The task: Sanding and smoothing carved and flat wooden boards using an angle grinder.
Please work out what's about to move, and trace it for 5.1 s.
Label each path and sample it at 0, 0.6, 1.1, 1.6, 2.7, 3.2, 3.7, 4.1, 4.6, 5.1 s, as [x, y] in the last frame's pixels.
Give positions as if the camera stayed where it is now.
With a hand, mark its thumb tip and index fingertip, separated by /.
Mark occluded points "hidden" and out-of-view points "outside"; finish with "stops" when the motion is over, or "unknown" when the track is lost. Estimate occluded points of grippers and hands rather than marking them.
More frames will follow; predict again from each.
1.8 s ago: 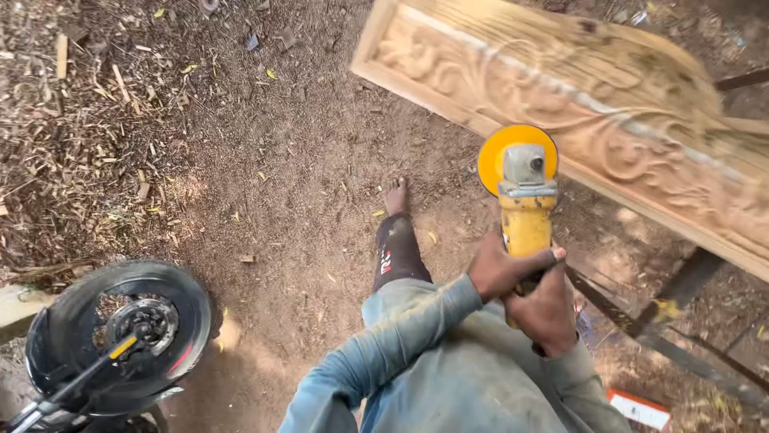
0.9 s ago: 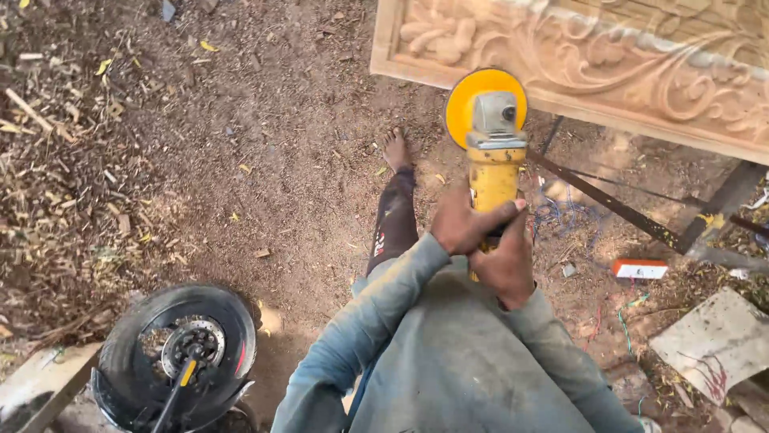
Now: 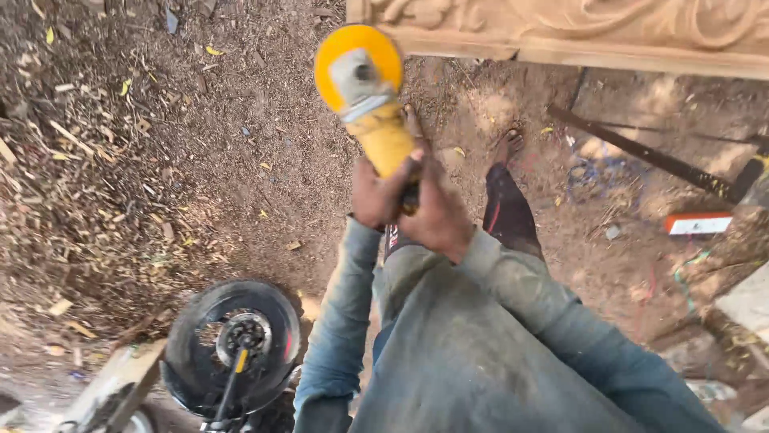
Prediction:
yellow angle grinder: [374, 118] [562, 122] [732, 136] outside outside outside [466, 120] [430, 116] [410, 114] [625, 123]
left hand: [420, 159]/[417, 153] [597, 178]/[579, 166] [760, 188]/[733, 169] outside outside outside/[760, 193] [507, 165]/[481, 158] [471, 167]/[462, 158] [457, 158]/[452, 152] [657, 181]/[638, 171]
right hand: [398, 210]/[428, 154] [536, 213]/[577, 171] [682, 219]/[752, 175] outside outside [745, 211]/outside [475, 207]/[508, 156] [436, 207]/[475, 147] [429, 198]/[465, 140] [592, 217]/[659, 168]

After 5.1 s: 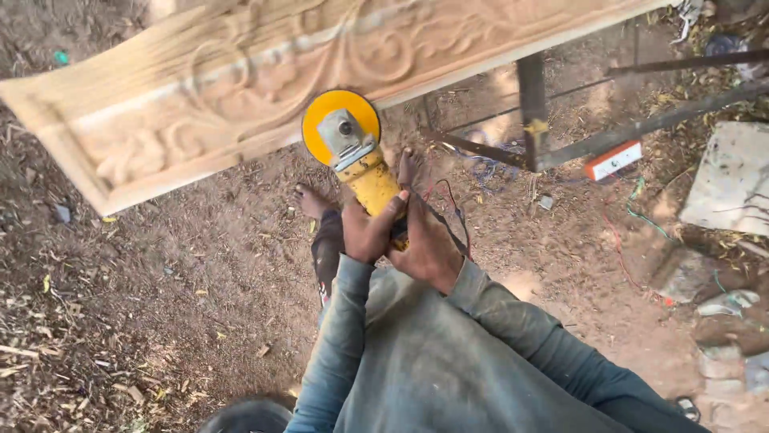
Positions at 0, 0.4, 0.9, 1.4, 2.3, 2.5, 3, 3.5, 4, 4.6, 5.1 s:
yellow angle grinder: [358, 164] [536, 104] [468, 132] [146, 255] [68, 242] [35, 225] outside outside outside outside outside
left hand: [403, 198]/[396, 193] [572, 146]/[544, 141] [501, 179]/[483, 168] [192, 285]/[201, 274] [63, 302]/[89, 277] [2, 288]/[46, 263] outside outside outside outside outside
right hand: [386, 244]/[411, 183] [520, 185]/[552, 148] [465, 207]/[489, 169] [200, 320]/[204, 268] outside/[72, 285] outside/[37, 275] outside outside outside outside outside

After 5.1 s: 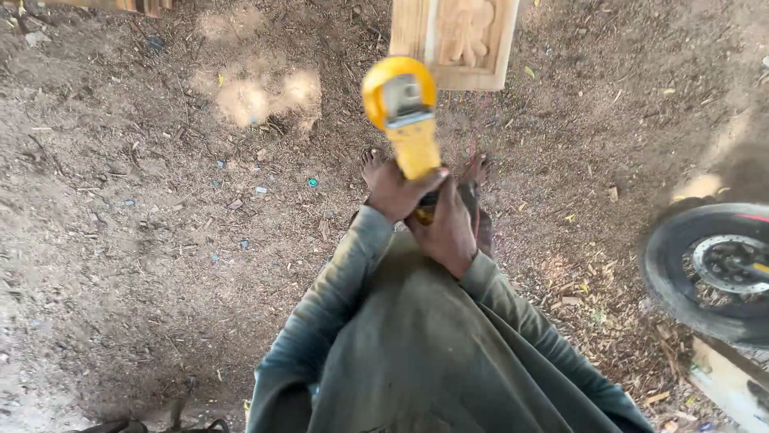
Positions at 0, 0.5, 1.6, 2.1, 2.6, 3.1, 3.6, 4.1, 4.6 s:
yellow angle grinder: [410, 127] [499, 136] [499, 133] [494, 100] [485, 57] [462, 48] outside outside [468, 49]
left hand: [443, 177]/[439, 168] [512, 189]/[505, 175] [524, 190]/[515, 172] [554, 130]/[541, 115] [555, 39]/[537, 51] [515, 1]/[500, 15] outside outside [513, 1]/[496, 18]
right hand: [409, 212]/[441, 169] [456, 210]/[506, 183] [472, 213]/[513, 186] [530, 177]/[542, 101] [584, 86]/[551, 36] [566, 32]/outside outside outside [571, 12]/outside

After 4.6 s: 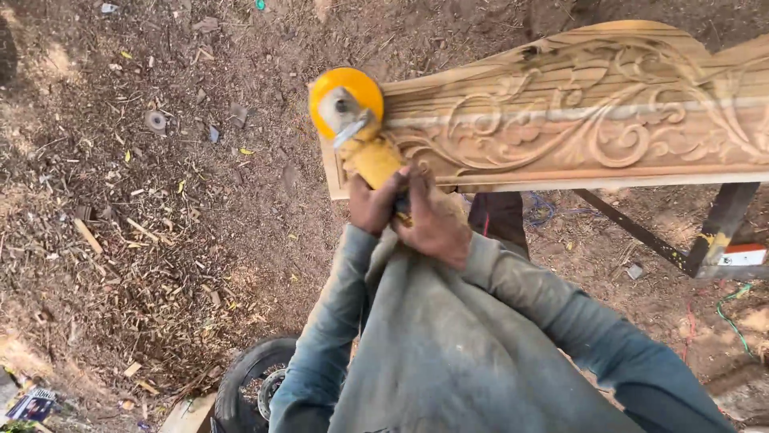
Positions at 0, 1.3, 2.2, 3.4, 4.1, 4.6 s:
yellow angle grinder: [359, 140] [346, 142] [684, 105] [635, 97] outside [759, 106]
left hand: [399, 171]/[391, 160] [395, 175]/[390, 165] [715, 167]/[690, 158] [653, 152]/[635, 147] outside outside/[761, 156]
right hand: [393, 219]/[406, 166] [386, 219]/[403, 160] [650, 199]/[713, 159] [594, 185]/[665, 147] outside [714, 202]/[760, 166]

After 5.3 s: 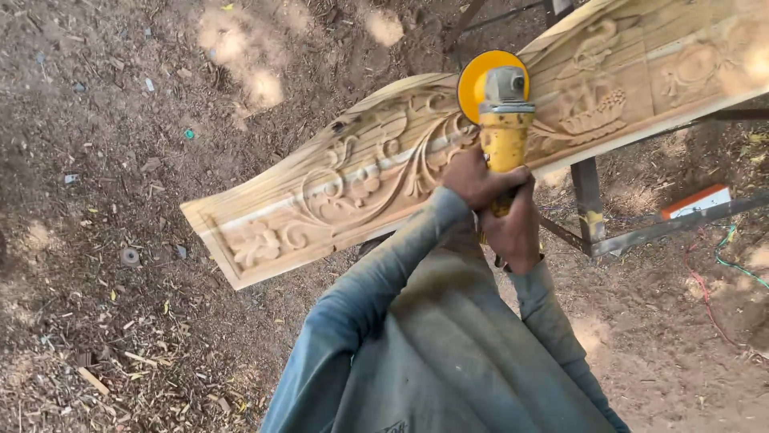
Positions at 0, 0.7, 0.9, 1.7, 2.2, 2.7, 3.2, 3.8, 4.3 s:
yellow angle grinder: [503, 121] [252, 207] [228, 235] [565, 65] outside [602, 41] outside [406, 226] [463, 252]
left hand: [524, 175]/[502, 159] [297, 224]/[299, 223] [275, 239]/[271, 229] [616, 104]/[600, 102] outside/[744, 16] [656, 85]/[632, 78] [768, 15]/[711, 33] [441, 251]/[428, 243] [492, 283]/[483, 272]
right hand: [479, 199]/[511, 169] [299, 271]/[306, 224] [286, 289]/[282, 231] [598, 149]/[629, 83] [729, 50]/outside [617, 127]/[658, 72] [699, 53]/[744, 24] [440, 302]/[464, 249] [481, 331]/[505, 278]

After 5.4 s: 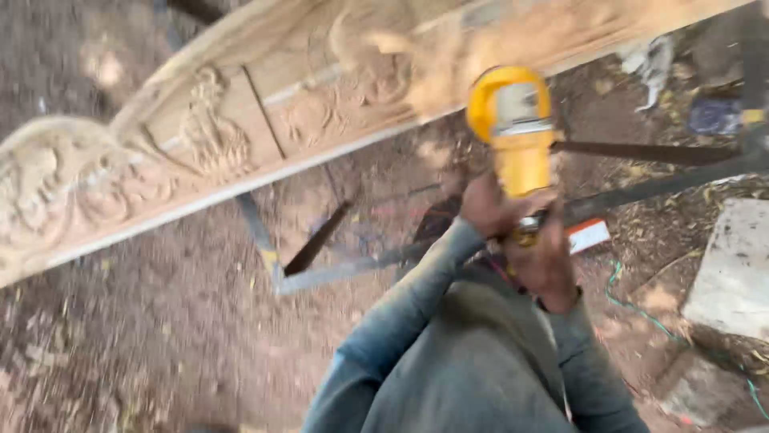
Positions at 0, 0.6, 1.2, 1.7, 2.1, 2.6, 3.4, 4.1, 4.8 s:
yellow angle grinder: [519, 142] [290, 188] [677, 78] outside [714, 53] outside outside [197, 29] outside
left hand: [544, 192]/[528, 167] [329, 216]/[342, 212] [731, 125]/[701, 115] outside [764, 101]/[717, 95] outside/[747, 24] outside [248, 67]/[252, 65] outside
right hand: [501, 222]/[532, 187] [351, 255]/[353, 189] [691, 168]/[722, 114] outside [721, 154]/[763, 104] outside [558, 9]/outside [250, 117]/[254, 39] [506, 30]/outside

